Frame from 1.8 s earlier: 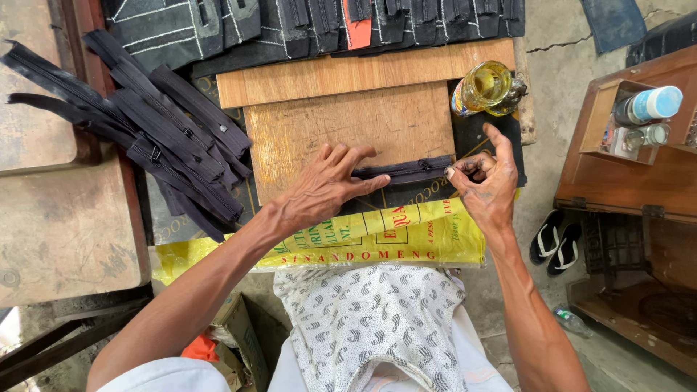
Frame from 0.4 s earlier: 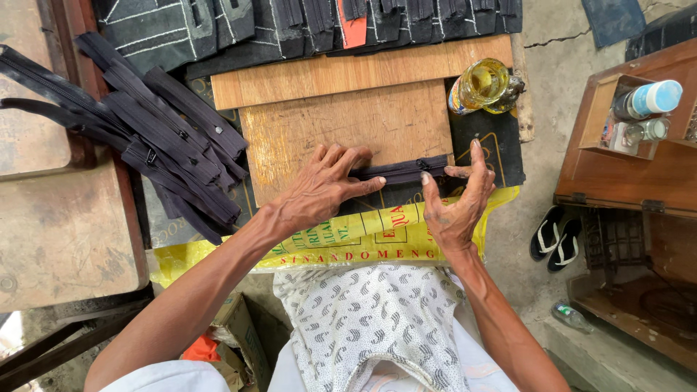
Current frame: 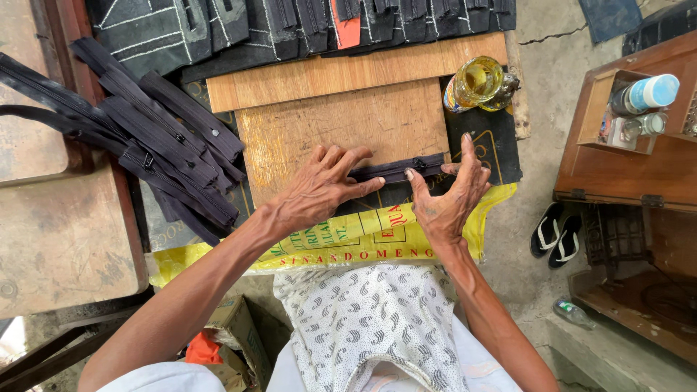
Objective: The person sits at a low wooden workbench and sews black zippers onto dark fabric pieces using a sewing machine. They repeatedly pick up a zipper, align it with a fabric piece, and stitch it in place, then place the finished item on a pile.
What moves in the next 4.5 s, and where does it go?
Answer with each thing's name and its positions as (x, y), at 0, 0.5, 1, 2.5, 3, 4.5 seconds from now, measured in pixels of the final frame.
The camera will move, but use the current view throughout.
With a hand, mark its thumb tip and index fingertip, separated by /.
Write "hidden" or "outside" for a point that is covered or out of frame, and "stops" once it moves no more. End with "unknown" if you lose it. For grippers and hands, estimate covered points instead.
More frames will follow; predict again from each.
left hand: (348, 190)/(385, 183) (341, 190)/(388, 184) (342, 189)/(386, 183) (350, 185)/(360, 134) (318, 143)/(306, 101) (322, 152)/(317, 112)
right hand: (410, 175)/(467, 137) (479, 162)/(507, 137) (508, 118)/(478, 86) (440, 234)/(453, 172) (421, 243)/(417, 176) (372, 239)/(345, 190)

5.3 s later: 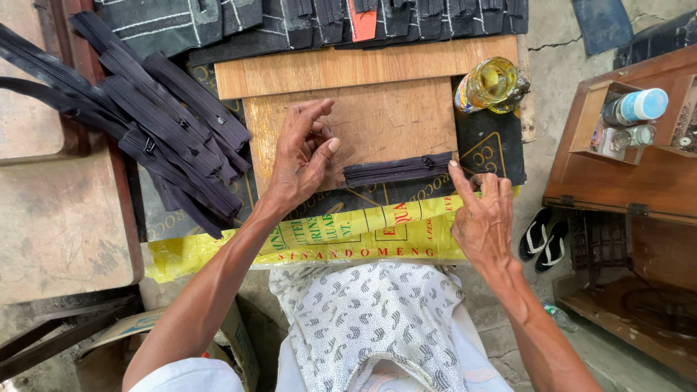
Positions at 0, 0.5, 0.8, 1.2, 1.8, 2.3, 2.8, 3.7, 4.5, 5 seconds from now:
right hand: (471, 207)/(453, 162) (478, 210)/(459, 168) (470, 214)/(451, 167) (450, 219)/(443, 171) (544, 110)/(516, 99) (528, 144)/(518, 137) (405, 231)/(434, 172) (375, 243)/(355, 182) (385, 224)/(379, 180) (438, 170)/(455, 127)

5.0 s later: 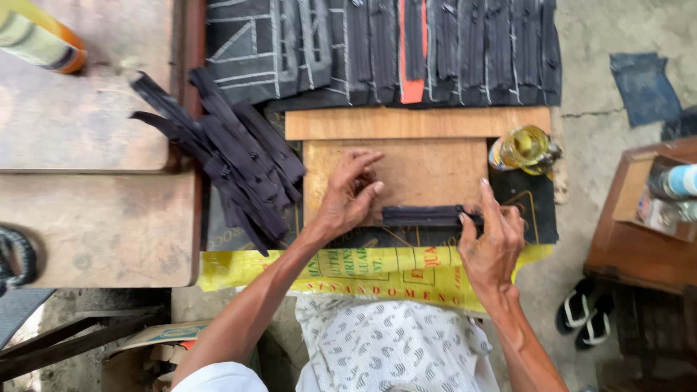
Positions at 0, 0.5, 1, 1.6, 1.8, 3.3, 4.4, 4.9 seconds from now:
short black zipper: (429, 216) (433, 220) (423, 184) (326, 40) (316, 25) (319, 38) stops
short black zipper: (270, 142) (270, 142) (270, 142) (270, 142) (270, 142) (262, 146) (444, 173) (465, 214)
left hand: (379, 186)/(385, 156) (382, 189)/(387, 161) (371, 163)/(394, 141) (307, 64)/(317, 58) (300, 40)/(311, 49) (238, 174)/(233, 162) (453, 170)/(455, 165) (440, 188)/(447, 172)
right hand: (466, 218)/(484, 180) (467, 224)/(502, 187) (454, 165)/(474, 150) outside outside (280, 172)/(259, 122) (445, 240)/(470, 193) (502, 225)/(520, 168)

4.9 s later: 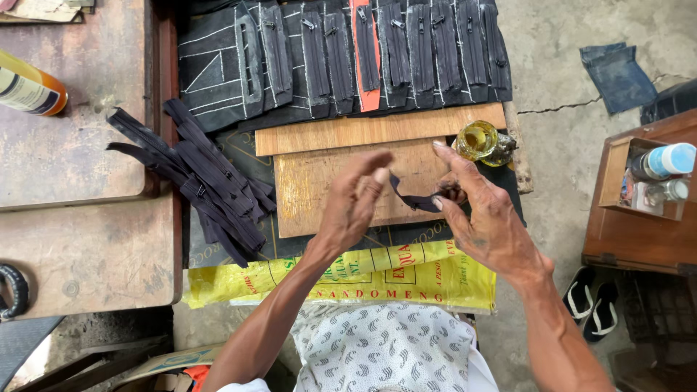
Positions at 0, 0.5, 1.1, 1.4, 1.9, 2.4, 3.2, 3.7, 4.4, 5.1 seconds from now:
short black zipper: (419, 199) (424, 198) (422, 203) (422, 199) (416, 208) (414, 208) (408, 207) stops
left hand: (385, 176)/(391, 160) (414, 200)/(428, 194) (431, 194)/(442, 199) (418, 200)/(414, 211) (423, 202)/(422, 204) (423, 204)/(422, 203) (378, 210)/(375, 208) (370, 210)/(368, 206) (369, 211)/(364, 207) (367, 213)/(360, 215)
right hand: (441, 202)/(444, 143) (438, 178)/(464, 131) (448, 178)/(477, 141) (473, 193)/(495, 167) (488, 220)/(508, 200) (466, 219)/(474, 194) (435, 210)/(454, 184) (420, 212)/(452, 182) (418, 209)/(452, 176) (403, 227)/(387, 200)

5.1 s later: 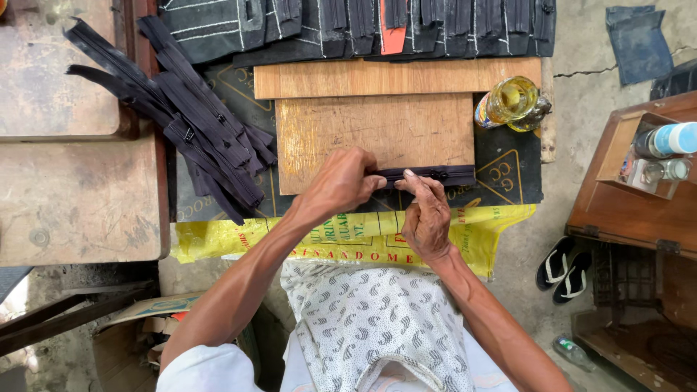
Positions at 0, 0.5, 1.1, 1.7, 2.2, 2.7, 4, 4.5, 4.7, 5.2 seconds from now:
left hand: (381, 182)/(371, 183) (372, 179)/(359, 181) (377, 175)/(365, 162) (368, 191)/(383, 181) (371, 192)/(384, 184) (381, 180)/(390, 172) (429, 160)/(438, 147) (378, 155)/(389, 135) (374, 166)/(381, 143) (369, 168)/(380, 148)
right hand: (418, 200)/(408, 170) (419, 202)/(408, 172) (410, 212)/(393, 186) (531, 175)/(539, 138) (534, 137)/(506, 110) (567, 140)/(544, 132) (460, 243)/(479, 181) (426, 245)/(426, 181) (414, 236)/(409, 180) (404, 244)/(392, 183)

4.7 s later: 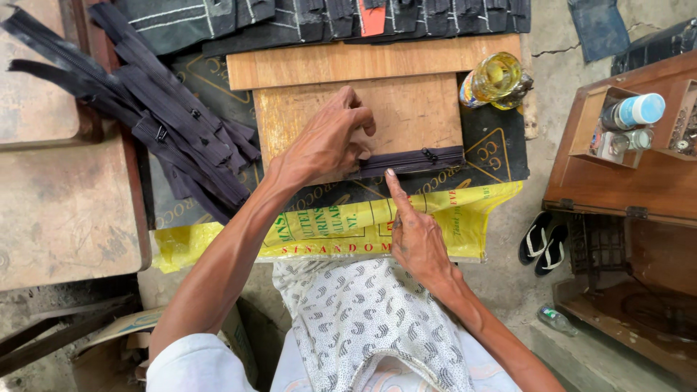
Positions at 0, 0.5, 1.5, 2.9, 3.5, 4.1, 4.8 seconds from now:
right hand: (403, 226)/(395, 168) (393, 234)/(379, 173) (416, 187)/(399, 180) (476, 177)/(461, 156) (476, 190)/(461, 157) (468, 196)/(455, 162) (544, 96)/(512, 93)

